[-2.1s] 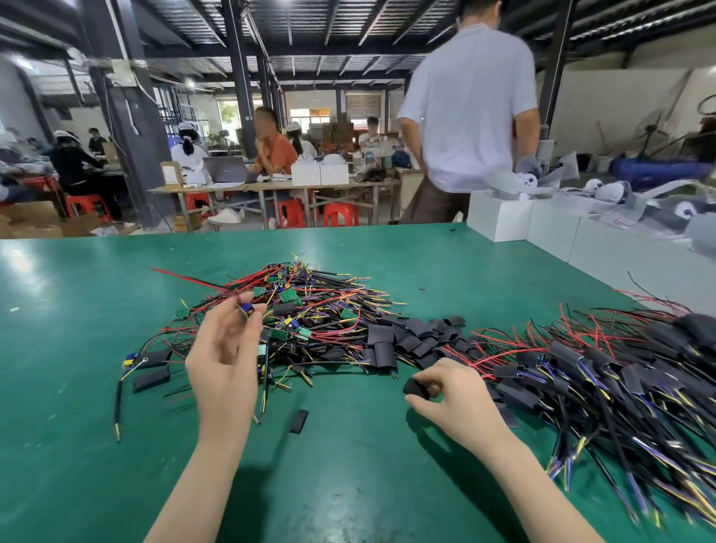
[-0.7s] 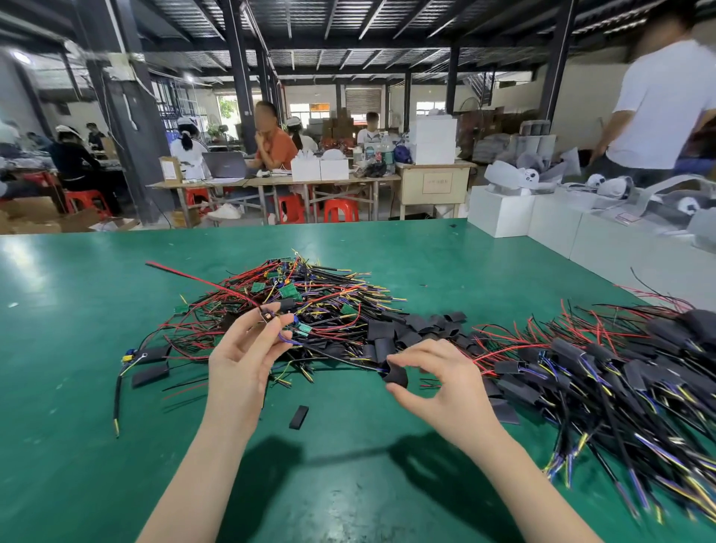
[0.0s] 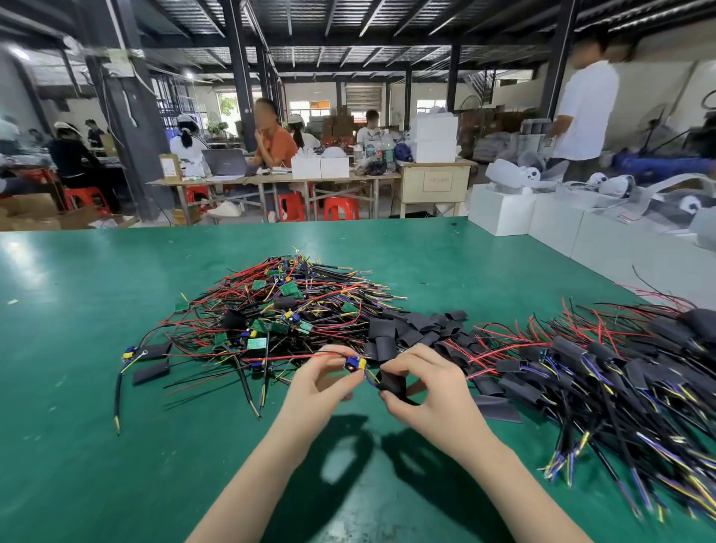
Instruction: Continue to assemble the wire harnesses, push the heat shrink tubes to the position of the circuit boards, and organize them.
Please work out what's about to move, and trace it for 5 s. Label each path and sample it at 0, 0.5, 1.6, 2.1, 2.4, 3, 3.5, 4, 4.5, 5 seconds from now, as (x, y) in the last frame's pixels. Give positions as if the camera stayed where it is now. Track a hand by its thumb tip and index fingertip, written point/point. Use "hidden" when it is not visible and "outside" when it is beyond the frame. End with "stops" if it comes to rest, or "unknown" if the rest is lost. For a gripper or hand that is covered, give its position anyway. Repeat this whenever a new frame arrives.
wire harness with circuit board: (355, 364) (354, 365) (359, 389) stops
black heat shrink tube: (393, 383) (384, 382) (381, 394) (378, 395) (378, 396) (376, 398) (376, 391) (377, 397) stops
left hand: (361, 374)/(358, 364) (361, 379)/(360, 359) (353, 384)/(357, 379) (359, 388)/(361, 384) (360, 392)/(362, 387) (362, 391)/(361, 385) (354, 390)/(352, 377) (359, 395)/(356, 381) (361, 401)/(354, 390) (365, 397)/(355, 384)
right hand: (386, 394)/(384, 374) (377, 397)/(374, 360) (377, 406)/(369, 373) (378, 407)/(366, 372) (377, 407)/(367, 377) (378, 408)/(366, 379) (374, 406)/(368, 375) (377, 412)/(369, 384) (380, 415)/(374, 399) (381, 413)/(373, 395)

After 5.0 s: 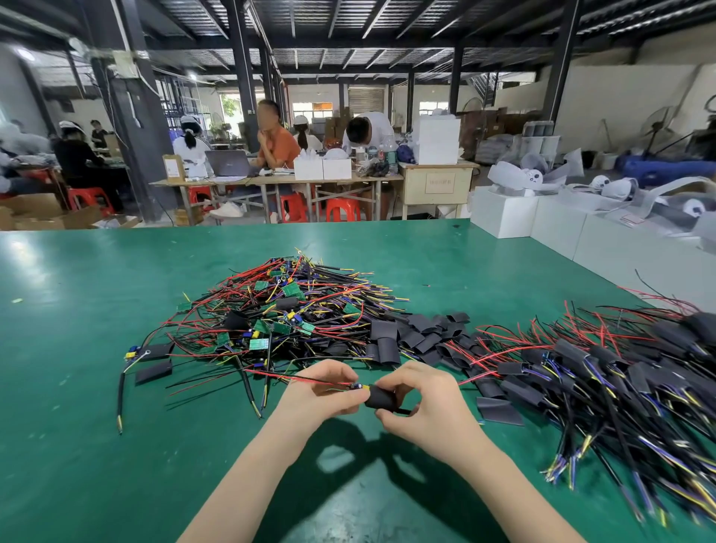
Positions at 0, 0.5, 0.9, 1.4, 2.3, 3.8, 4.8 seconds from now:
wire harness with circuit board: (364, 393) (369, 394) (377, 396) (481, 303) hidden hidden hidden
black heat shrink tube: (380, 399) (381, 397) (382, 397) (483, 305) hidden hidden hidden
black heat shrink tube: hidden hidden hidden hidden hidden (445, 368) (451, 351)
wire harness with circuit board: (260, 344) (260, 344) (260, 344) (260, 344) (258, 347) (325, 371) (325, 372)
left hand: (367, 399)/(356, 386) (359, 396)/(358, 392) (365, 396)/(362, 393) (336, 370)/(339, 369) (267, 354)/(261, 332) (299, 387)/(308, 378) (217, 311)/(208, 309)
right hand: (383, 414)/(375, 397) (384, 414)/(375, 396) (382, 412)/(370, 395) (487, 312)/(493, 285) (458, 365)/(446, 336) (445, 368)/(458, 362) (446, 357)/(455, 338)

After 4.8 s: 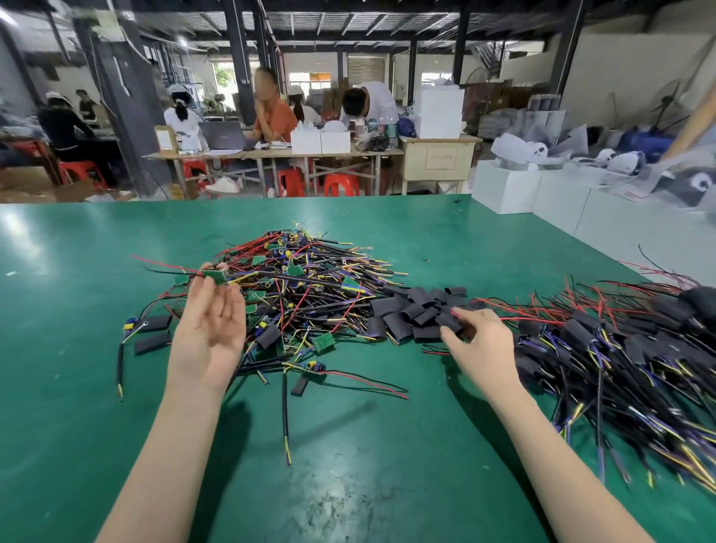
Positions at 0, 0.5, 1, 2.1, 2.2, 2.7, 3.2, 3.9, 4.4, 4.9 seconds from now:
wire harness with circuit board: (215, 277) (235, 281) (256, 286) (354, 352) (351, 349) (354, 344) (350, 347) (352, 350) (352, 351) (357, 358)
black heat shrink tube: (450, 322) (387, 342) (383, 344) (385, 343) (384, 344) (383, 341) (375, 352) (377, 366) (377, 368) (383, 370)
left hand: (213, 280)/(204, 277) (234, 286)/(232, 280) (254, 293)/(249, 282) (341, 342)/(347, 342) (337, 342)/(342, 341) (352, 362)/(346, 342) (352, 361)/(343, 347) (357, 364)/(348, 349) (357, 364)/(348, 349) (362, 369)/(353, 356)
right hand: (445, 328)/(454, 310) (386, 351)/(380, 338) (384, 354)/(376, 339) (386, 351)/(374, 328) (385, 352)/(372, 331) (385, 347)/(372, 325) (375, 364)/(366, 333) (373, 381)/(367, 356) (367, 388)/(365, 356) (372, 386)/(369, 363)

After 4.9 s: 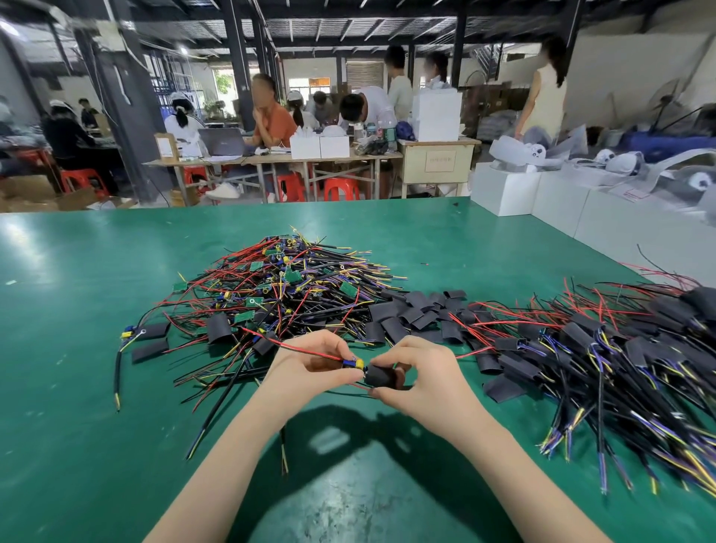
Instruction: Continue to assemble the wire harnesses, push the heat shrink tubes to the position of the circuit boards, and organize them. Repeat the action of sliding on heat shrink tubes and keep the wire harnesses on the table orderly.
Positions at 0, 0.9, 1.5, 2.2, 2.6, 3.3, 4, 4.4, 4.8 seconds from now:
wire harness with circuit board: (355, 365) (369, 374) (378, 366) hidden hidden hidden hidden hidden hidden
wire harness with black sleeve: (265, 344) (265, 344) (265, 344) (265, 344) (269, 343) (265, 344) (260, 337) (263, 331) (355, 359)
left hand: (359, 377)/(350, 363) (361, 380)/(360, 357) (359, 372)/(362, 360) (266, 336)/(271, 326) (270, 373)/(279, 359) (269, 351)/(259, 335) (268, 340)/(265, 338) (274, 335)/(271, 327) (366, 376)/(359, 359)
right hand: (370, 393)/(367, 370) (371, 393)/(366, 376) (370, 375)/(370, 359) (522, 318)/(547, 295) (419, 348)/(415, 326) (422, 359)/(434, 351) (418, 361)/(417, 345) (417, 367)/(414, 347) (368, 356)/(360, 360)

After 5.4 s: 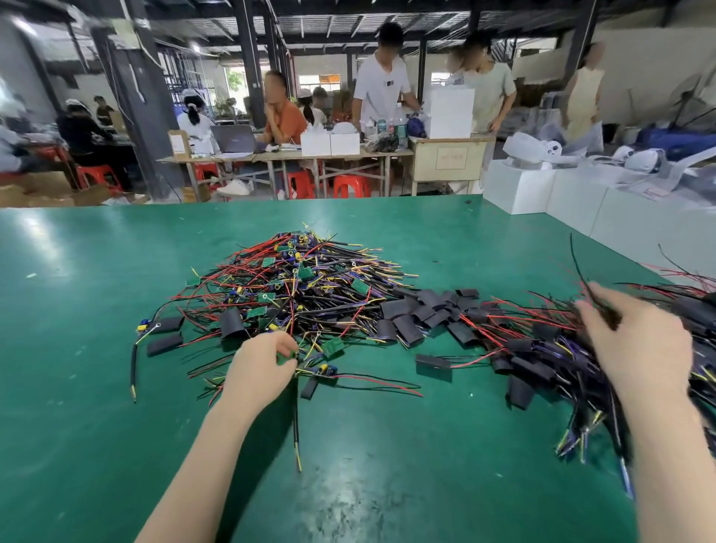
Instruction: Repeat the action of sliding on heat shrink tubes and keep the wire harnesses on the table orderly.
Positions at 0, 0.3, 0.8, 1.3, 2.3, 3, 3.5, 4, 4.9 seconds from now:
wire harness with black sleeve: (605, 312) (591, 321) hidden hidden hidden hidden hidden hidden hidden
wire harness with circuit board: (327, 371) (327, 371) (316, 344) (245, 271) (254, 284) (303, 298) (367, 349) (367, 354) (374, 360)
black heat shrink tube: (433, 365) (433, 365) (425, 367) (423, 373) (369, 394) (388, 367) (401, 356) (399, 363) (396, 364)
left hand: (291, 358)/(298, 346) (302, 362)/(305, 348) (323, 352)/(327, 337) (249, 279)/(254, 272) (254, 291)/(273, 279) (306, 306)/(313, 297) (372, 362)/(374, 345) (381, 375)/(374, 354) (365, 361)/(363, 357)
right hand: (583, 305)/(597, 287) (561, 320)/(593, 293) (417, 369)/(411, 351) (419, 380)/(423, 364) (372, 409)/(365, 383) (389, 382)/(384, 358) (401, 371)/(392, 339) (397, 378)/(388, 346) (396, 377)/(386, 349)

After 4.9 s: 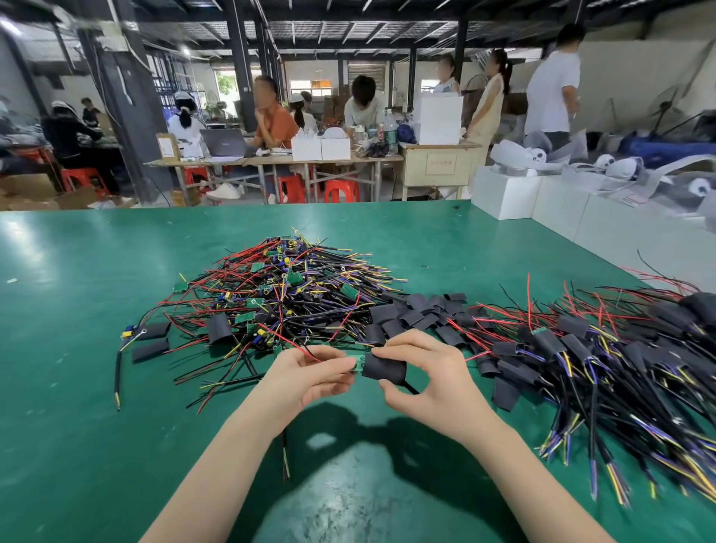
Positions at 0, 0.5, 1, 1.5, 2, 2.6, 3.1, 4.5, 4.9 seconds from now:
wire harness with circuit board: (361, 365) (370, 369) (375, 367) (547, 310) stops
black heat shrink tube: (384, 368) (378, 371) (378, 369) (547, 310) stops
wire harness with circuit board: (321, 353) (321, 353) (321, 353) (321, 353) (321, 353) (327, 356) (237, 301) (264, 292) (265, 297)
black heat shrink tube: hidden hidden hidden (396, 334) (396, 334) (397, 339) (395, 342) (403, 352) (399, 361)
left hand: (353, 366)/(351, 362) (353, 368)/(352, 362) (356, 372)/(357, 360) (272, 343)/(273, 330) (293, 356)/(272, 351) (301, 353)/(284, 349) (251, 308)/(240, 303) (263, 299)/(250, 289) (262, 304)/(259, 298)
right hand: (384, 382)/(374, 354) (379, 384)/(369, 357) (377, 380)/(369, 357) (558, 328)/(555, 303) (432, 339)/(435, 324) (403, 347)/(406, 338) (390, 346)/(418, 352) (399, 366)/(405, 352) (395, 375)/(399, 357)

